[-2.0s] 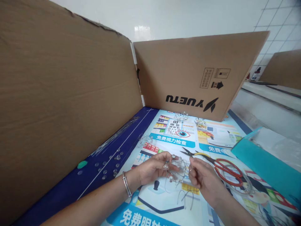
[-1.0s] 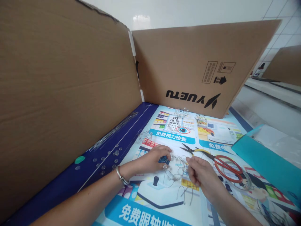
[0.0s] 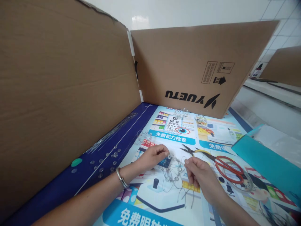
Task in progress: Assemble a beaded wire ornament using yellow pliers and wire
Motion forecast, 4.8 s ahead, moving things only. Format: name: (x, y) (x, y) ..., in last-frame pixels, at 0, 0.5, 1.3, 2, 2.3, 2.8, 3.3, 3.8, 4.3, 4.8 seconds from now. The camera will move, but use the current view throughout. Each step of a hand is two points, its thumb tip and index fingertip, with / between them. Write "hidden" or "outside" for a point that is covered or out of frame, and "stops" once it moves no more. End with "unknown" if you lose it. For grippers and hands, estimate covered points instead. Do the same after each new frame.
beaded silver wire ornament: (174, 169) (170, 169) (168, 163) (169, 167) (171, 169) (171, 170) (172, 172) (173, 174) (170, 177) (170, 175)
left hand: (141, 151)/(142, 155) (143, 155)/(142, 158) (139, 156)/(142, 157) (141, 155)/(140, 160) (141, 153)/(141, 156) (143, 155)/(143, 156) (142, 164)/(147, 159) (143, 165)/(147, 161) (146, 163)/(150, 165) (145, 158)/(146, 162)
right hand: (159, 157)/(164, 169) (154, 164)/(159, 172) (156, 159)/(158, 166) (157, 158)/(158, 165) (159, 158)/(159, 164) (157, 159)/(159, 166) (159, 158)/(160, 165) (160, 159)/(159, 164) (155, 167)/(151, 163) (153, 174)/(150, 162)

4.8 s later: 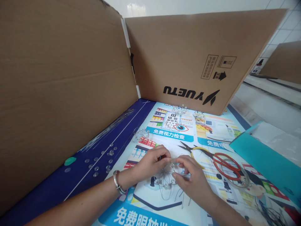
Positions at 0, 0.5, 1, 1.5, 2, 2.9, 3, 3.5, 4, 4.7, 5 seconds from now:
beaded silver wire ornament: (168, 174) (169, 175) (171, 178) (171, 179) (172, 179) (173, 177) (173, 177) (174, 177) (175, 174) stops
left hand: (143, 157)/(144, 160) (143, 156)/(143, 161) (144, 161)/(143, 163) (144, 168)/(143, 162) (141, 161)/(143, 159) (141, 163)/(144, 162) (142, 164)/(144, 163) (142, 163)/(146, 163) (138, 165)/(146, 160) (140, 163)/(144, 159) (137, 165)/(146, 159)
right hand: (151, 172)/(148, 160) (152, 169)/(150, 166) (154, 167)/(154, 171) (153, 168)/(153, 169) (155, 164)/(157, 170) (160, 160)/(159, 168) (160, 160)/(159, 167) stops

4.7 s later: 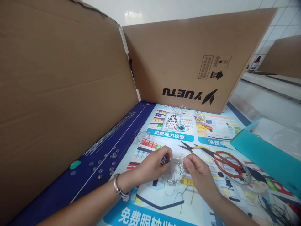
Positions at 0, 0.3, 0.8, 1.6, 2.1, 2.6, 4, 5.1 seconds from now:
beaded silver wire ornament: (173, 171) (173, 171) (174, 173) (174, 177) (170, 175) (171, 175) (166, 169) (168, 170)
left hand: (140, 162)/(145, 158) (137, 164)/(146, 158) (140, 163)/(146, 160) (144, 160)/(146, 161) (142, 153)/(141, 154) (141, 151)/(141, 153) (140, 148)/(140, 149) (141, 155)/(141, 156)
right hand: (160, 158)/(160, 165) (160, 156)/(160, 164) (161, 155)/(161, 164) (159, 157)/(160, 166) (157, 158)/(159, 167) (158, 158)/(159, 166) (154, 160)/(157, 167) (157, 159)/(158, 166)

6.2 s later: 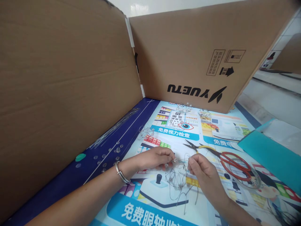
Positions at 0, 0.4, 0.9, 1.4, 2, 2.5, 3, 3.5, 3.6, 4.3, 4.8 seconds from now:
left hand: (148, 157)/(149, 160) (148, 154)/(148, 155) (148, 152)/(147, 151) (147, 154)/(147, 152) (148, 154)/(148, 153) (148, 155)/(148, 154) (149, 156)/(148, 154) (148, 155)/(148, 154) (148, 156)/(148, 154) stops
right hand: (165, 157)/(165, 166) (165, 158)/(166, 168) (165, 159)/(165, 168) (163, 160)/(164, 167) (161, 164)/(160, 165) (162, 164)/(159, 163) (162, 164)/(159, 164) stops

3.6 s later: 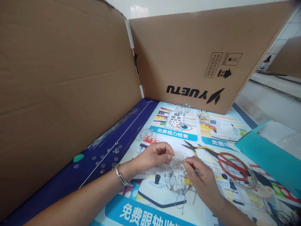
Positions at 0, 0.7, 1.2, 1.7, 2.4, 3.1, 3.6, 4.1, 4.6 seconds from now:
beaded silver wire ornament: (176, 176) (175, 176) (176, 177) (175, 176) (174, 175) (171, 164) stops
left hand: (146, 156)/(146, 155) (146, 152)/(146, 152) (146, 153)/(146, 152) (146, 155)/(147, 154) (148, 159)/(150, 160) (142, 146)/(144, 147) (142, 155)/(143, 150) (141, 158)/(145, 152) (141, 155)/(145, 153)
right hand: (160, 164)/(157, 164) (161, 162)/(158, 164) (160, 163)/(159, 166) (159, 166)/(157, 167) (158, 167)/(151, 161) (153, 156)/(149, 155) (151, 159)/(147, 157) (152, 160)/(147, 158) (150, 162)/(146, 156)

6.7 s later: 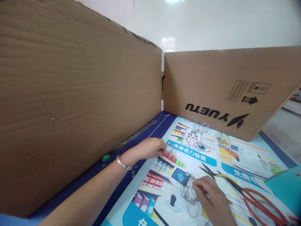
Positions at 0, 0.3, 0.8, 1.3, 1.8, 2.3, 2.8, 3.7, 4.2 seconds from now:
left hand: (135, 151)/(137, 152) (133, 151)/(137, 146) (139, 147)/(139, 148) (139, 145)/(143, 145) (142, 144)/(144, 146) (144, 150)/(147, 138) (144, 146)/(146, 141) (142, 146)/(144, 141) (130, 131)/(132, 130)

